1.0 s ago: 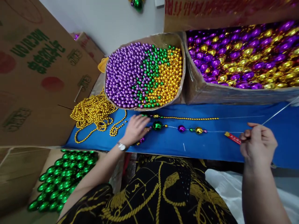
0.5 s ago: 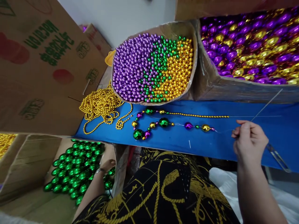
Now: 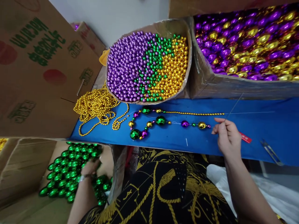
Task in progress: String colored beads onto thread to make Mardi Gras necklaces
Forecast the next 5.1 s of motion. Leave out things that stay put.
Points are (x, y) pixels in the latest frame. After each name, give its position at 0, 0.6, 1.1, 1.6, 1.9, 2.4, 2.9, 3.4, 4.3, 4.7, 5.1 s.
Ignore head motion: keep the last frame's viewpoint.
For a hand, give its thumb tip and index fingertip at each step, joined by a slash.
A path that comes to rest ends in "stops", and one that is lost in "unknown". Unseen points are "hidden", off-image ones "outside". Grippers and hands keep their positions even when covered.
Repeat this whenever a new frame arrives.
large green oval bead: hidden (159, 104) (166, 104) (166, 104) (165, 105) (176, 114) (178, 116) (199, 122) (204, 119) (203, 117) (209, 119)
long beading needle: (234, 107) (181, 119) (179, 123) (180, 123) (180, 122) (184, 126) (187, 126) (193, 112) (197, 109) (197, 107) (204, 110)
small gold bead: hidden hidden hidden hidden hidden hidden hidden hidden hidden (193, 91) (207, 100)
left hand: (97, 147)/(95, 145) (152, 98)/(159, 98) (159, 100)/(163, 99) (160, 99)/(164, 100) (160, 99)/(163, 100) (174, 114)/(171, 106) (180, 120)/(175, 110) (158, 79)/(160, 78) (179, 77)/(182, 74) (194, 88)/(192, 86) (211, 102)/(207, 97)
right hand: (221, 125)/(214, 120) (192, 136)/(188, 131) (191, 138)/(185, 133) (192, 137)/(186, 132) (192, 137)/(187, 132) (191, 137)/(186, 133) (192, 135)/(189, 131) (203, 133)/(201, 131) (208, 131)/(204, 128) (208, 129)/(204, 127) (215, 131)/(211, 128)

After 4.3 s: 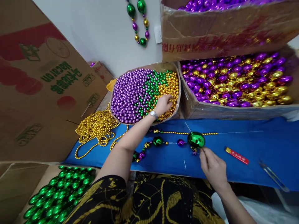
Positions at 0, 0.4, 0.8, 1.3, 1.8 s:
large green oval bead: (196, 140) (195, 138) (201, 140) (212, 148) (211, 148)
long beading needle: (190, 130) (189, 129) (196, 131) (219, 144) (216, 130)
small gold bead: hidden (183, 116) (194, 124) hidden hidden
left hand: (172, 102)/(175, 100) (183, 113)/(182, 112) (197, 126)/(194, 120) (220, 140)/(221, 141) (195, 88)/(194, 83)
right hand: (201, 152)/(198, 149) (201, 150)/(197, 148) (208, 152)/(204, 149) (222, 151)/(221, 142) (219, 144)/(214, 140)

